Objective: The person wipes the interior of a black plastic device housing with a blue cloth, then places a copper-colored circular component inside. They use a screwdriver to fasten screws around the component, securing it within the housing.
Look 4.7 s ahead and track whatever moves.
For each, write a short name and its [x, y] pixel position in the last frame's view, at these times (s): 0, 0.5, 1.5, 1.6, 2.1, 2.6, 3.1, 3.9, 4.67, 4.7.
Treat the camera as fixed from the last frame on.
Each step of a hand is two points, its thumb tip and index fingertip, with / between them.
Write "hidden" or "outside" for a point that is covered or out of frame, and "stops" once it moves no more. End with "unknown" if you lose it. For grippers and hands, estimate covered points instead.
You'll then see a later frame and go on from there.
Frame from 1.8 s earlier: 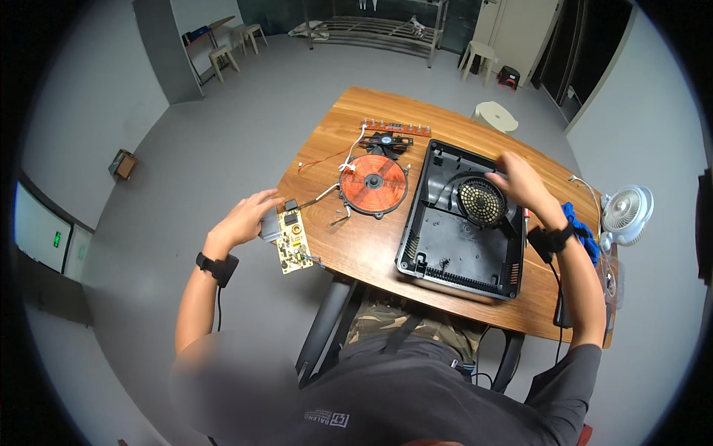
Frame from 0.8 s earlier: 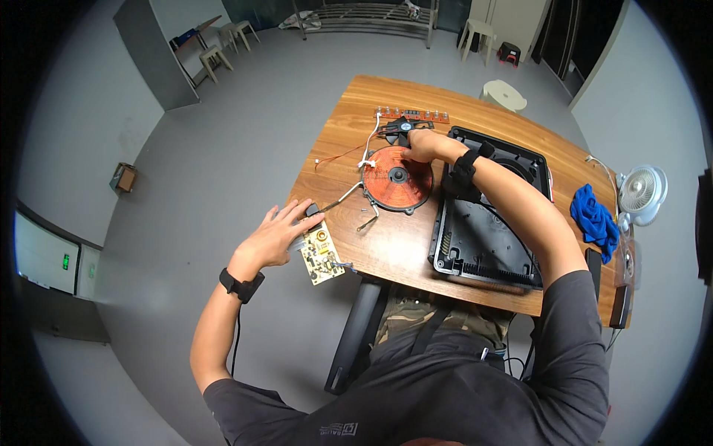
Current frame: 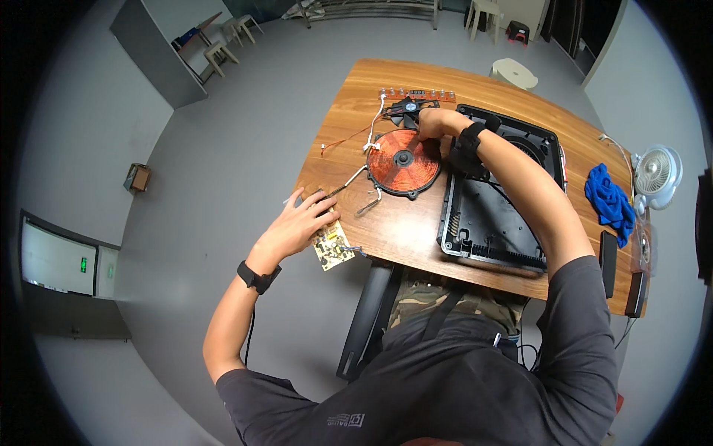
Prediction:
round copper induction coil: [403, 161] [400, 158] [502, 179] [496, 180] [456, 186] [510, 173] [583, 185] [575, 181] [565, 179] [564, 178]
yellow circuit board with heatsink: [329, 239] [328, 240] [368, 219] [365, 219] [344, 247] [376, 245] [471, 215] [483, 213] [491, 204] [491, 205]
left hand: [316, 233]/[337, 213] [314, 233]/[335, 215] [356, 201]/[385, 199] [351, 199]/[381, 198] [332, 235]/[353, 223] [349, 231]/[388, 216] [460, 196]/[494, 193] [466, 203]/[504, 196] [498, 213]/[477, 175] [500, 214]/[478, 173]
right hand: [423, 141]/[421, 135] [414, 130]/[419, 129] [522, 155]/[519, 156] [517, 157]/[514, 157] [474, 158]/[473, 158] [535, 144]/[529, 146] [608, 180]/[602, 178] [598, 181]/[594, 182] [586, 179]/[586, 182] [585, 179]/[585, 182]

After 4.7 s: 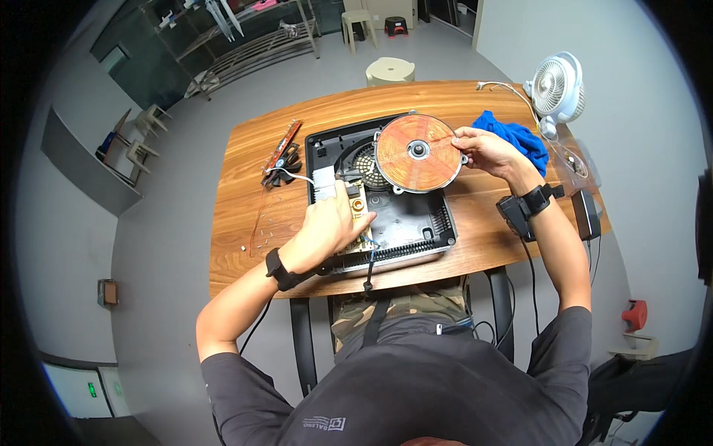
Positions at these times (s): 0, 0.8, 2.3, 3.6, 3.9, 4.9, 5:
round copper induction coil: [418, 152] [428, 148] [420, 164] [384, 162] [380, 165] [388, 156] [391, 156]
yellow circuit board with heatsink: [355, 213] [362, 203] [387, 225] [377, 228] [377, 228] [386, 226] [386, 226]
left hand: [372, 216]/[338, 190] [367, 218]/[340, 181] [378, 242]/[375, 194] [352, 170]/[349, 175] [353, 178]/[347, 178] [372, 245]/[368, 211] [370, 242]/[369, 207]
right hand: [452, 139]/[454, 142] [466, 137]/[460, 139] [405, 116]/[403, 127] [412, 128]/[412, 138] [408, 134]/[400, 134] [416, 124]/[408, 126] [422, 124]/[412, 126]

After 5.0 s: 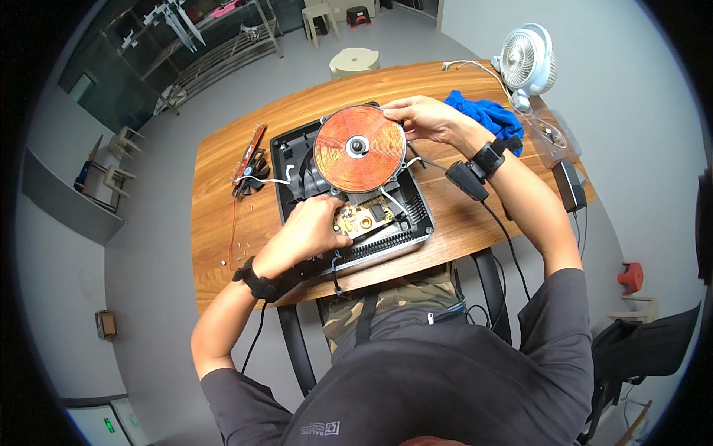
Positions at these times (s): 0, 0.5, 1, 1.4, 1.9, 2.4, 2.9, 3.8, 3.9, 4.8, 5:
round copper induction coil: [359, 148] [364, 136] [352, 145] [355, 154] [353, 157] [354, 154] [349, 160] stops
yellow circuit board with heatsink: [360, 222] [361, 208] [340, 221] [345, 221] [347, 221] [351, 219] [348, 219] stops
red and white screwdriver: [389, 141] [389, 141] [389, 141] [389, 141] [389, 141] [389, 141] [389, 141] [389, 141] [389, 141] [391, 134] [399, 123]
left hand: [346, 240]/[341, 204] [350, 228]/[347, 186] [325, 243]/[325, 202] [335, 242]/[331, 203] [338, 241]/[334, 205] [340, 237]/[341, 205] [320, 218]/[323, 204] [308, 234]/[311, 215] [308, 230]/[311, 214] [236, 227]/[238, 221] [237, 222]/[239, 215]
right hand: [386, 111]/[377, 115] [398, 102]/[387, 106] [383, 108]/[375, 112] [382, 118]/[375, 119] [379, 121]/[373, 121] [382, 118]/[375, 119] [373, 127]/[368, 128] [380, 130]/[378, 129] [394, 123]/[394, 124] [414, 129]/[428, 132] [424, 116]/[433, 119]

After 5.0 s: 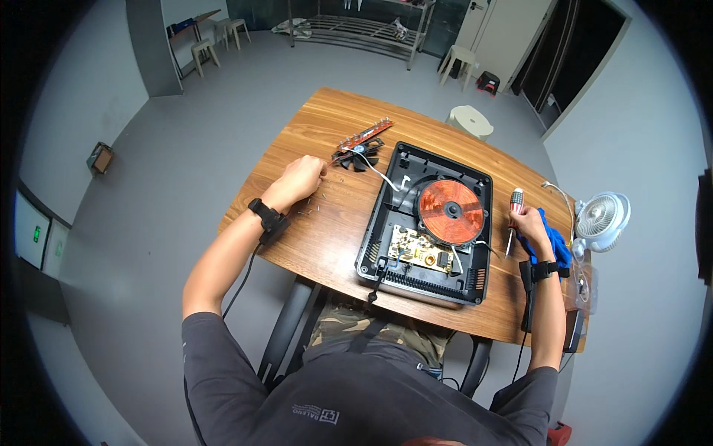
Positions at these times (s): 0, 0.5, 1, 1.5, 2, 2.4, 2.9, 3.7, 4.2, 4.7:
red and white screwdriver: [515, 213] [521, 209] [511, 201] [516, 216] [526, 218] [534, 221] [524, 222] [529, 229] [491, 208] [483, 191]
small metal screw: hidden hidden hidden [404, 204] [404, 206] [405, 208] [416, 214] [421, 225] [409, 234] [406, 231]
left hand: [315, 179]/[320, 174] [328, 174]/[328, 175] [357, 183]/[354, 179] [400, 208]/[399, 204] [402, 209]/[400, 203] [403, 211]/[403, 205] [411, 218]/[413, 209] [384, 244]/[402, 219] [384, 254]/[402, 228] [382, 253]/[401, 229]
right hand: [511, 212]/[514, 218] [517, 202]/[526, 189] [486, 188]/[499, 177] [473, 182]/[475, 176] [479, 185]/[482, 177] [479, 188]/[483, 179] [489, 185]/[486, 182] [489, 190]/[494, 189] [468, 202]/[478, 194] [455, 202]/[465, 191]

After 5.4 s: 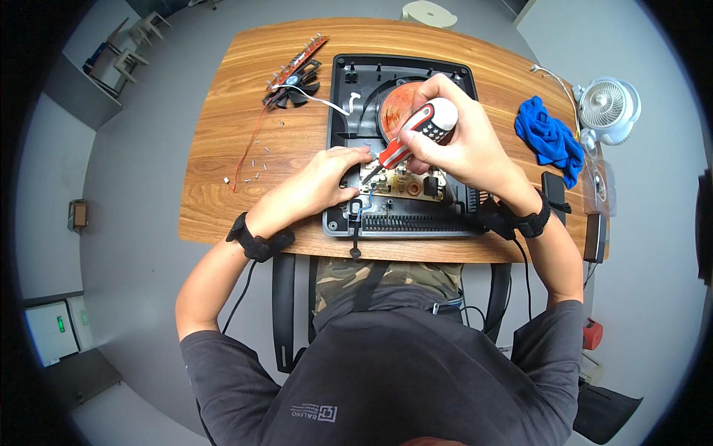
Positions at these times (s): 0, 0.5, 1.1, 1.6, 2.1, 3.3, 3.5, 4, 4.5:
red and white screwdriver: [407, 140] [386, 145] [373, 150] [367, 173] [352, 180] hidden hidden hidden hidden
left hand: [355, 189]/[371, 154] [359, 190]/[368, 160] [359, 188]/[365, 159] [354, 187]/[357, 166] [351, 191]/[355, 161] [349, 192]/[354, 162] [351, 189]/[358, 154] [350, 188]/[355, 156] [349, 189]/[353, 160]
right hand: [402, 139]/[413, 115] [375, 157]/[382, 118] [358, 177]/[360, 132] [344, 159]/[386, 140] [347, 164]/[349, 131] [348, 155]/[354, 128] [358, 165]/[356, 128] [367, 168]/[349, 130] [353, 160]/[342, 131]

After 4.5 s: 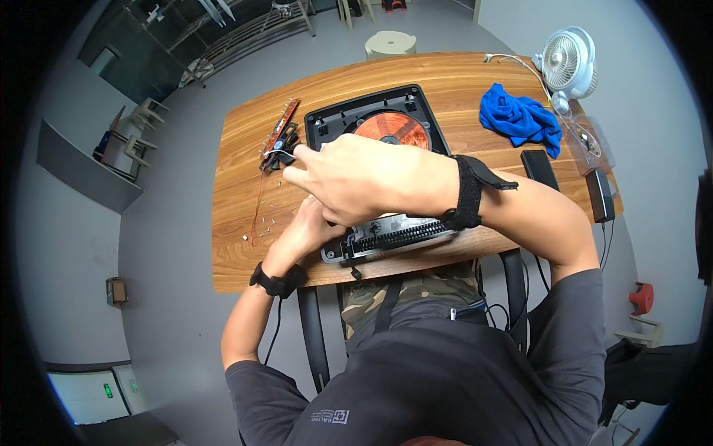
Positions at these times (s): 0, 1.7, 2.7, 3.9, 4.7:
left hand: [345, 222]/[343, 197] [347, 224]/[342, 201] [346, 222]/[340, 204] [262, 201]/[263, 195] [262, 187]/[262, 183]
right hand: [323, 196]/[310, 176] [334, 191]/[332, 171] [345, 193]/[343, 186] [334, 200]/[342, 195] [327, 190]/[340, 196]

